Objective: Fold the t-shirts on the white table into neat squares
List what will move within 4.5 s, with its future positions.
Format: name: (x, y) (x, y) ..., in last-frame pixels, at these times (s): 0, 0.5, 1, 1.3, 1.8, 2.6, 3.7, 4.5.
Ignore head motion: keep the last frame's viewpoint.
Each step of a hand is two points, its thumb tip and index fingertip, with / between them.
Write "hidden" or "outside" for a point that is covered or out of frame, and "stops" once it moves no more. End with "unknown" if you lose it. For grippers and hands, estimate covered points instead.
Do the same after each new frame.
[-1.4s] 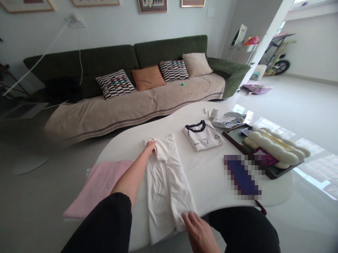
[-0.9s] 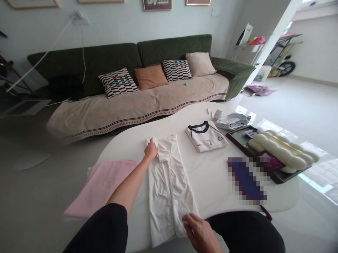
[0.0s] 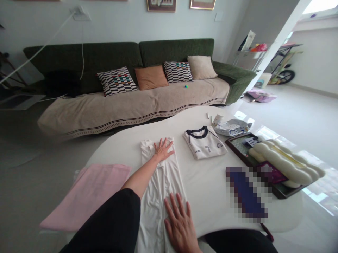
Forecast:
white t-shirt with pink print: (161, 191) (160, 199) (158, 202) (158, 202) (157, 245) (162, 186) (161, 226) (155, 225)
left hand: (174, 152)/(173, 143) (166, 193)/(163, 174) outside/(151, 246) outside unknown
right hand: (168, 221)/(165, 202) (168, 223)/(165, 204) outside/(177, 230) (196, 252)/(177, 234) outside (175, 161)/(174, 156) (180, 182)/(175, 180) (161, 208)/(160, 191)

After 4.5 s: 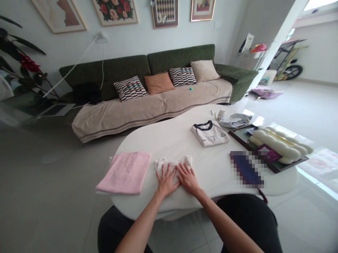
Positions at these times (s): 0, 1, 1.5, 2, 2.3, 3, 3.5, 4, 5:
white t-shirt with pink print: (175, 184) (172, 196) (181, 189) (198, 183) (227, 155) (222, 122) (216, 126) (222, 146) (222, 146)
pink t-shirt: (126, 172) (126, 172) (126, 172) (126, 172) (126, 172) (126, 172) (126, 172) (136, 175) (162, 161)
left hand: (179, 182)/(176, 167) (159, 204)/(173, 207) (170, 197)/(169, 190) (173, 189)/(170, 178) (185, 155)/(185, 152) (208, 142)/(201, 137) (164, 163)/(163, 158) (153, 194)/(147, 183) (154, 209)/(138, 192)
right hand: (178, 177)/(176, 167) (171, 170)/(166, 168) (202, 193)/(201, 193) (203, 179)/(204, 178) (217, 149)/(218, 148) (229, 136)/(229, 134) (213, 147)/(210, 140) (189, 192)/(183, 185) (179, 144)/(180, 140)

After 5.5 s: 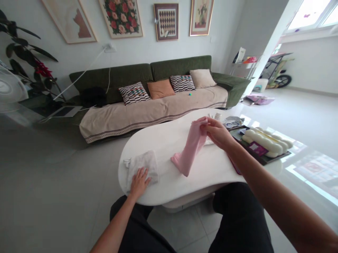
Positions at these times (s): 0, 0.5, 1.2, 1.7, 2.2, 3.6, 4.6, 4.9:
pink t-shirt: (191, 148) (197, 165) (196, 169) (187, 138) (179, 111) (182, 160) stops
left hand: (150, 179)/(148, 170) (197, 168)/(199, 152) (149, 170)/(143, 174) unknown
right hand: (201, 130)/(198, 125) (211, 160)/(210, 163) (251, 166)/(253, 170) unknown

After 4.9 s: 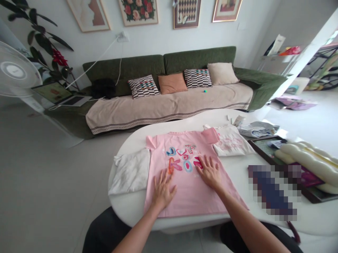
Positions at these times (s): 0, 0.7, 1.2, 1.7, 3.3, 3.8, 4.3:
pink t-shirt: (186, 172) (187, 175) (185, 173) (186, 174) (192, 176) (190, 177) (189, 176)
left hand: (174, 187)/(174, 172) (165, 181)/(169, 176) (149, 144)/(148, 144) (157, 140)/(156, 139) (166, 136)/(167, 130) (161, 136)/(163, 137) (164, 139)/(164, 134)
right hand: (198, 167)/(200, 157) (160, 210)/(164, 187) (140, 224)/(145, 210) (150, 213)/(147, 206) (178, 211)/(180, 206) unknown

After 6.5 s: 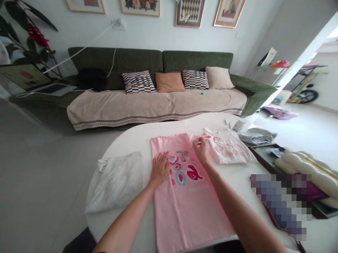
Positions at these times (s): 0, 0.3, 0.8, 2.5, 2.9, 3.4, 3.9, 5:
pink t-shirt: (186, 188) (178, 193) (179, 190) (182, 184) (183, 184) (183, 186) (181, 184) outside
left hand: (168, 162)/(168, 152) (164, 161)/(163, 152) (166, 160)/(166, 153) (182, 136)/(179, 135) (178, 136)/(176, 135) (191, 149)/(190, 141) (187, 232)/(192, 211) outside

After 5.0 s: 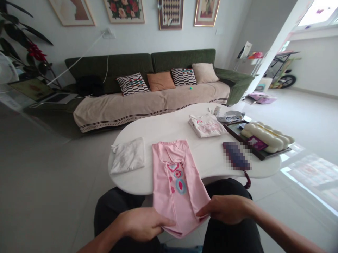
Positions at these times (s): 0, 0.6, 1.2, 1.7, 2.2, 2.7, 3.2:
pink t-shirt: (177, 184) (175, 162) stops
left hand: (161, 229)/(176, 226) (159, 148)/(159, 149) (154, 150)/(151, 148) (156, 175)/(153, 169) (170, 154)/(168, 146) stops
right hand: (216, 214)/(198, 218) (184, 144)/(183, 145) (179, 148)/(178, 142) (175, 156)/(175, 148) (175, 155)/(175, 147) (193, 164)/(194, 164) (190, 163)/(189, 162)

